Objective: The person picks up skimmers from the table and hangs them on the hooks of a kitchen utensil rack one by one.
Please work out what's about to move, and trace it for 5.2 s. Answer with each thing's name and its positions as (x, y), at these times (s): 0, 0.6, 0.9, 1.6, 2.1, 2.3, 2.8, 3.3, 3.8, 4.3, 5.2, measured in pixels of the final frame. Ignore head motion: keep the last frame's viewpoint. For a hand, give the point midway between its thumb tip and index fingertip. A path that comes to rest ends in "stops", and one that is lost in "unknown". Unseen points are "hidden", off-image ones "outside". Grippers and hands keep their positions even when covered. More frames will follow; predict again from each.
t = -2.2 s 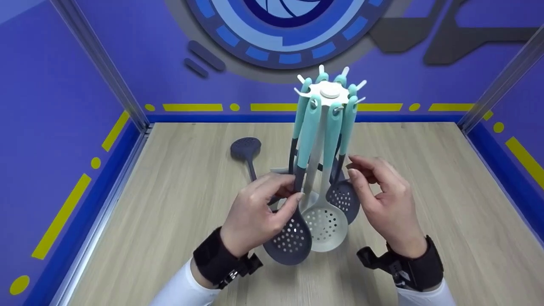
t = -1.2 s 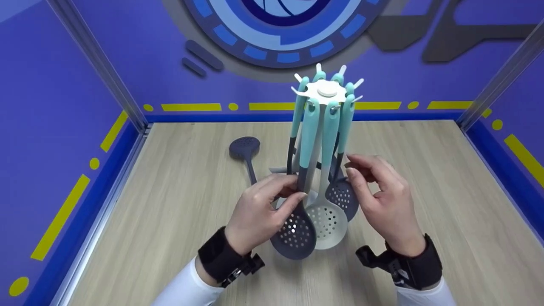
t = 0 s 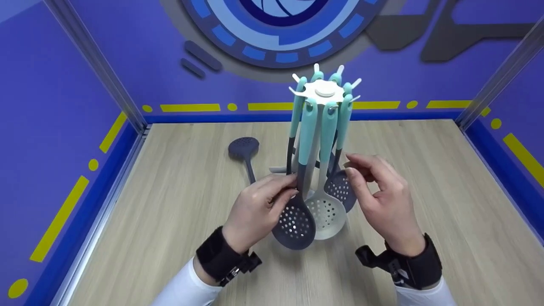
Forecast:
dark gray skimmer with teal handle: (250, 172) (250, 172) (250, 172) (250, 172) (250, 172) (253, 172) (253, 174) (249, 170) (236, 170) (230, 161) (242, 155)
left hand: (299, 187) (288, 181) (273, 173) (256, 173) (254, 171) (255, 173) (256, 175) (252, 168) (239, 169) (232, 162) (246, 160)

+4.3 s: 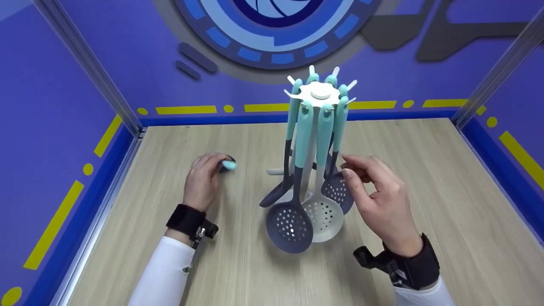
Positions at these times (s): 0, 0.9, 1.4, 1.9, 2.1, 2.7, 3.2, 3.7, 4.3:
dark gray skimmer with teal handle: (225, 165) (234, 162) (260, 171) (270, 171) (277, 174) (283, 167) (278, 167) (275, 162) (279, 158)
left hand: (229, 165) (242, 163) (265, 168) (277, 171) (285, 175) (291, 173) (286, 169) (282, 161) (285, 160)

